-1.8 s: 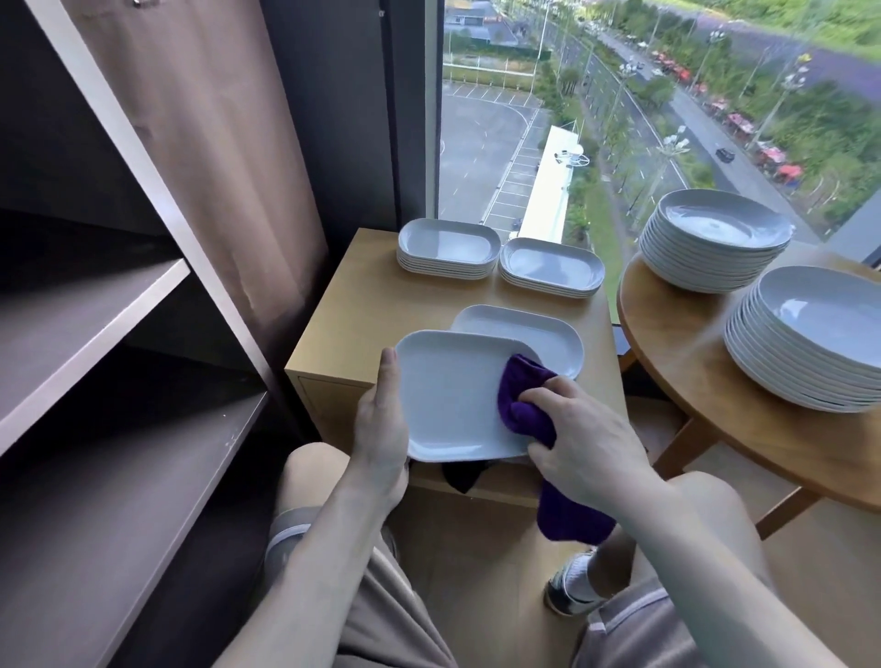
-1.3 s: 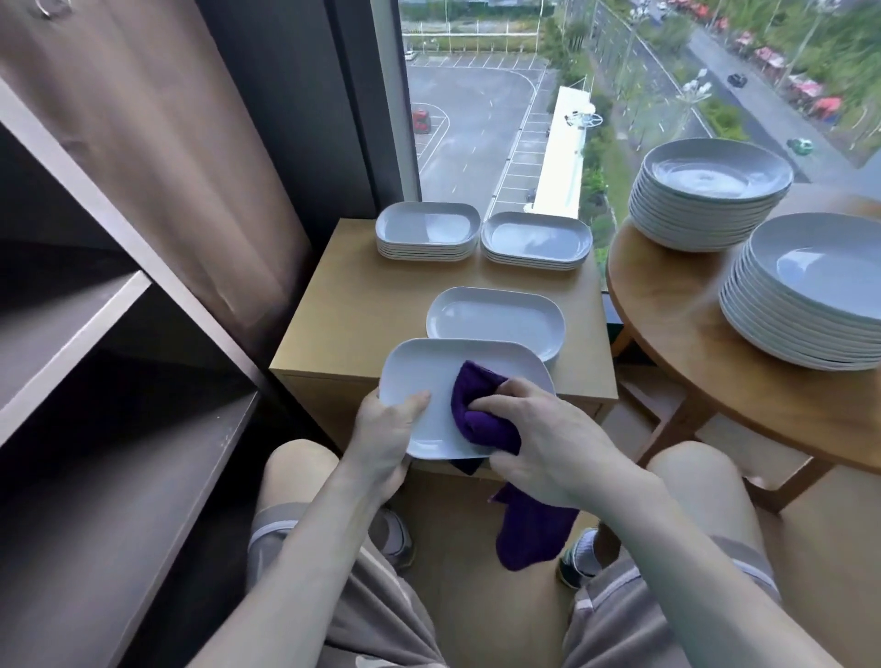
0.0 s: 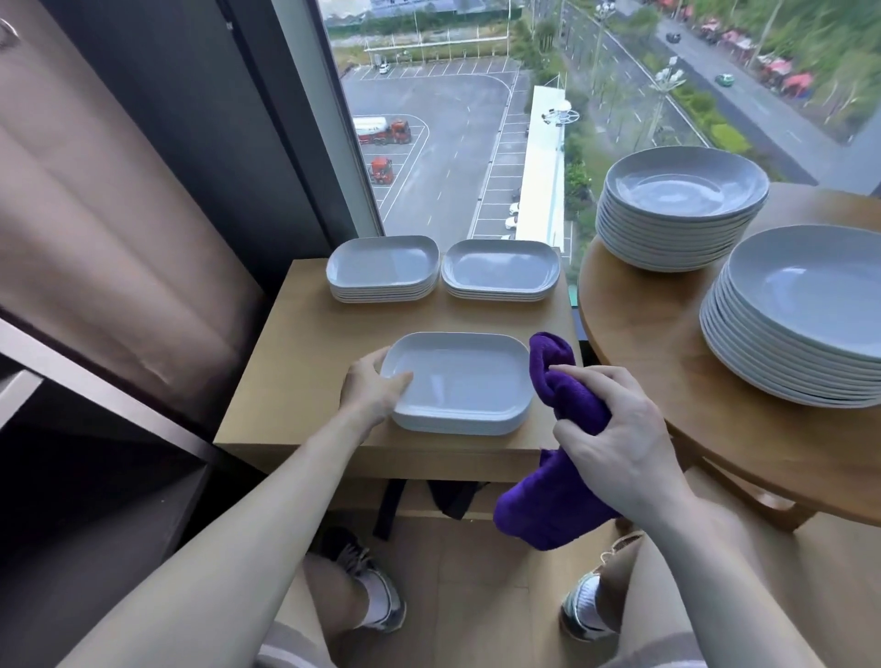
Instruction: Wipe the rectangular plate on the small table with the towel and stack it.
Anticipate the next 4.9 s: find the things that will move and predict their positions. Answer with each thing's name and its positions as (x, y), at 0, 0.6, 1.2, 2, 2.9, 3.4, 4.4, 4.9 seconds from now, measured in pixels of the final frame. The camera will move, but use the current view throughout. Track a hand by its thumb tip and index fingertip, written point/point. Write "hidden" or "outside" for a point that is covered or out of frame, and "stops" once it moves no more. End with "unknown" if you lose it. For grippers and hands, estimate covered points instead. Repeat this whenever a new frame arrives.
purple towel: (562, 455) (569, 393) (592, 406) (564, 466) (350, 524) (350, 577) (342, 554) (418, 475)
white rectangular plate: (501, 266) (501, 266) (501, 263) (423, 326) (363, 477) (320, 465) (353, 448) (360, 446)
left hand: (410, 372)/(401, 349) (459, 277)/(452, 292) (459, 279)/(456, 280) (408, 383)/(416, 317) (234, 459)/(337, 434) (209, 456)/(301, 431) (240, 436)/(339, 419) (252, 434)/(342, 410)
right hand: (565, 422)/(547, 370) (574, 360)/(561, 315) (602, 392)/(583, 346) (578, 434)/(546, 363) (326, 525)/(311, 430) (329, 575)/(308, 500) (328, 568)/(314, 518) (389, 435)/(385, 386)

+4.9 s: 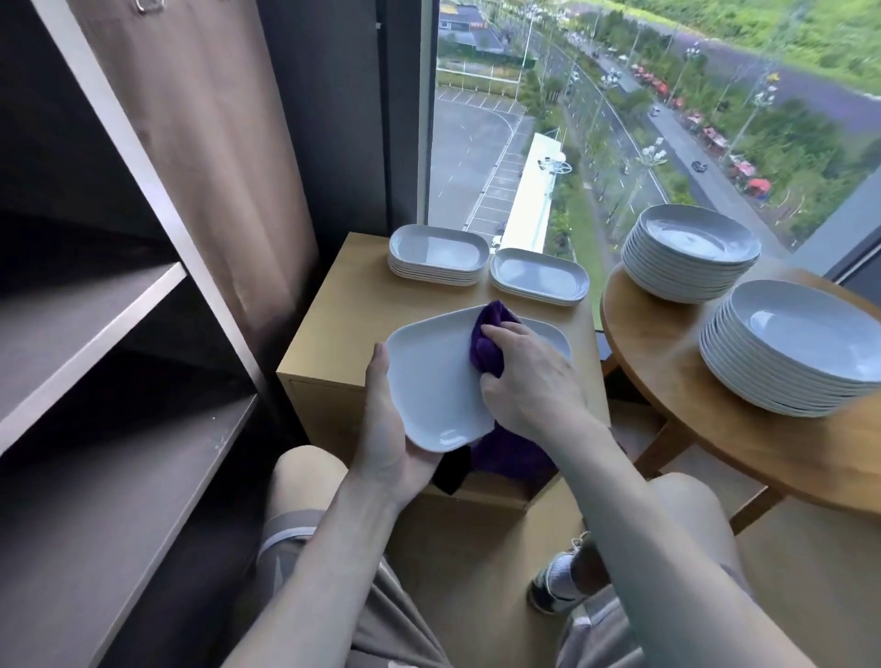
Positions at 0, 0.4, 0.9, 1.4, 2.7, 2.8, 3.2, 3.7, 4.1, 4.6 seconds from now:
purple towel: (504, 406) (423, 453) (554, 427) (447, 486) (520, 501) (538, 501) (559, 445) (578, 440) (598, 426) (581, 424)
white rectangular plate: (458, 377) (455, 371) (495, 402) (458, 374) (471, 385) (474, 388) (490, 408) (515, 354) (517, 332) (516, 342)
left hand: (389, 346)/(448, 346) (371, 355)/(441, 377) (428, 360)/(484, 361) (390, 346)/(456, 358) (395, 345)/(454, 349) (396, 345)/(454, 350) (462, 431)/(471, 392) (464, 363)/(465, 347) (466, 339)/(460, 318) (471, 345)/(453, 317)
right hand: (489, 370)/(481, 335) (417, 460)/(378, 409) (531, 382)/(529, 350) (456, 473)/(414, 415) (502, 460)/(479, 407) (526, 451)/(509, 401) (553, 429)/(544, 375) (581, 406)/(580, 357) (603, 391)/(604, 347) (588, 397)/(588, 353)

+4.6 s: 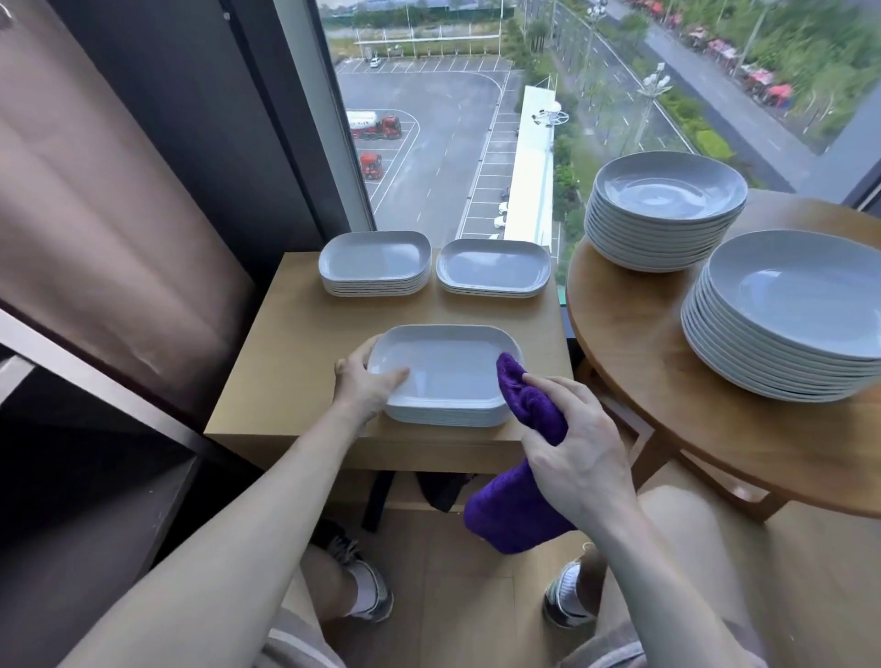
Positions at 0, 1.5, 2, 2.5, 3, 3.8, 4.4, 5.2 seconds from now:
purple towel: (523, 466) (560, 416) (557, 435) (475, 481) (416, 553) (296, 542) (386, 483) (405, 569)
white rectangular plate: (493, 264) (495, 261) (490, 263) (406, 346) (344, 443) (374, 452) (331, 455) (324, 454)
left hand: (407, 371)/(387, 340) (456, 273)/(458, 274) (461, 296)/(463, 273) (397, 415)/(397, 354) (296, 446)/(345, 424) (258, 451)/(336, 439) (203, 448)/(312, 418) (202, 442)/(292, 416)
right hand: (529, 429)/(523, 374) (566, 399)/(553, 350) (569, 408)/(552, 350) (481, 416)/(485, 346) (385, 479)/(385, 417) (274, 519)/(254, 474) (358, 434)/(367, 369) (368, 515)/(350, 472)

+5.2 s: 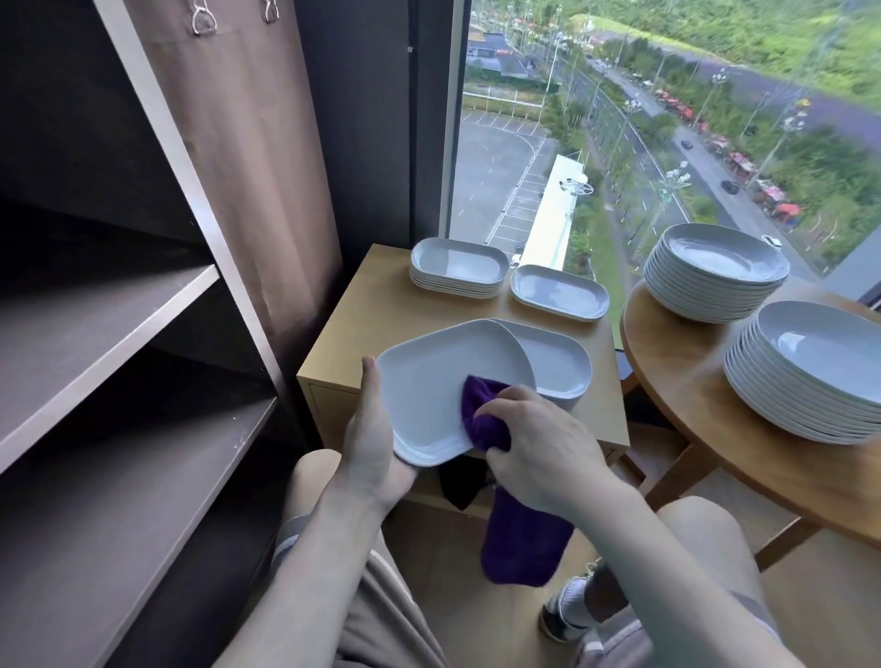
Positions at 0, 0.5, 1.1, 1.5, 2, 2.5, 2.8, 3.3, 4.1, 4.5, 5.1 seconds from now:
purple towel: (513, 489) (466, 416) (541, 463) (458, 416) (473, 462) (507, 418) (425, 447) (510, 517) (453, 492) (514, 518) (520, 456)
white rectangular plate: (454, 390) (474, 411) (461, 403) (495, 402) (451, 385) (467, 392) (482, 376) (449, 383) (498, 396) (462, 387) (479, 414)
left hand: (369, 357)/(427, 357) (394, 378)/(454, 380) (388, 364)/(435, 369) (415, 370)/(459, 373) (371, 361)/(425, 358) (399, 359)/(450, 363) (394, 363)/(451, 378) (375, 351)/(425, 354) (402, 370)/(454, 384) (373, 351)/(421, 361) (394, 358)/(455, 374)
right hand: (489, 441)/(471, 409) (456, 435)/(441, 394) (523, 425)/(510, 395) (449, 429)/(426, 358) (465, 474)/(437, 429) (487, 382)/(491, 355) (409, 446)/(386, 382) (485, 454)/(457, 415) (414, 440)/(397, 400) (484, 459)/(463, 443) (484, 414)/(473, 377)

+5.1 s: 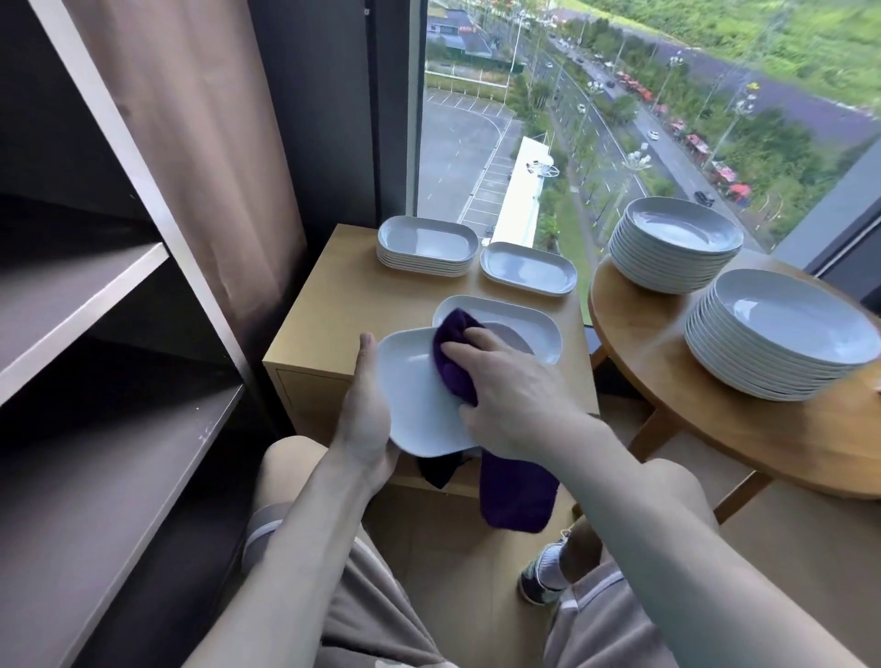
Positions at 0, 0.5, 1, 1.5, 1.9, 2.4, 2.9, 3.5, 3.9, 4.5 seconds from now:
purple towel: (493, 427) (456, 475) (514, 426) (423, 469) (516, 487) (554, 462) (582, 429) (599, 412) (596, 395) (608, 372)
white rectangular plate: (452, 388) (435, 366) (454, 395) (452, 397) (447, 404) (473, 386) (494, 336) (504, 319) (507, 327) (519, 337)
left hand: (362, 335)/(426, 350) (339, 338)/(389, 344) (383, 335)/(421, 355) (384, 366)/(410, 386) (412, 396)/(419, 391) (430, 402)/(437, 378) (448, 349)/(443, 330) (457, 318)/(444, 299) (462, 329)/(450, 306) (499, 274)/(491, 275)
right hand: (456, 387)/(444, 352) (440, 457)/(415, 435) (497, 399)/(491, 385) (414, 469)/(384, 427) (508, 453)/(480, 404) (559, 423)/(542, 371) (599, 389)/(584, 340) (611, 382)/(597, 332) (610, 368)/(599, 322) (615, 336)/(604, 296)

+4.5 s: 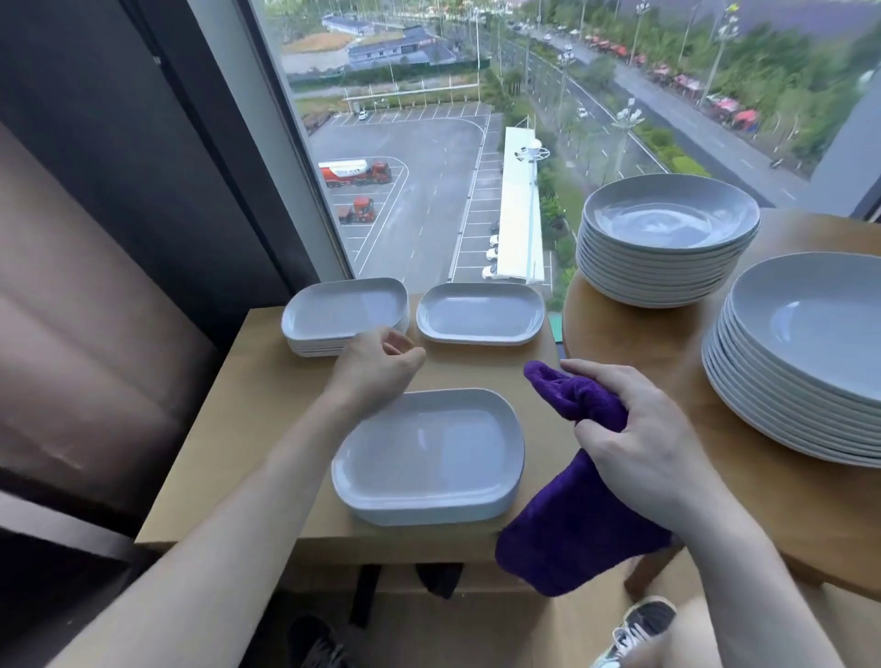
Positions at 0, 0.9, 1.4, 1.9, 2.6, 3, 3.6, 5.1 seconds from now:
purple towel: (581, 489) (589, 441) (584, 453) (530, 579) outside outside outside outside
white rectangular plate: (480, 311) (491, 307) (482, 308) (436, 415) (317, 582) (362, 593) (282, 569) (332, 598)
left hand: (417, 351)/(410, 351) (443, 328)/(440, 329) (452, 345)/(475, 321) (403, 504)/(429, 405) (160, 590)/(296, 552) (225, 573)/(314, 570) (108, 580)/(237, 525) (192, 584)/(299, 550)
right hand: (583, 425)/(554, 366) (602, 384)/(579, 327) (596, 412)/(567, 351) (528, 488)/(514, 415) outside outside/(188, 609) outside/(284, 625) (322, 634)/(316, 524)

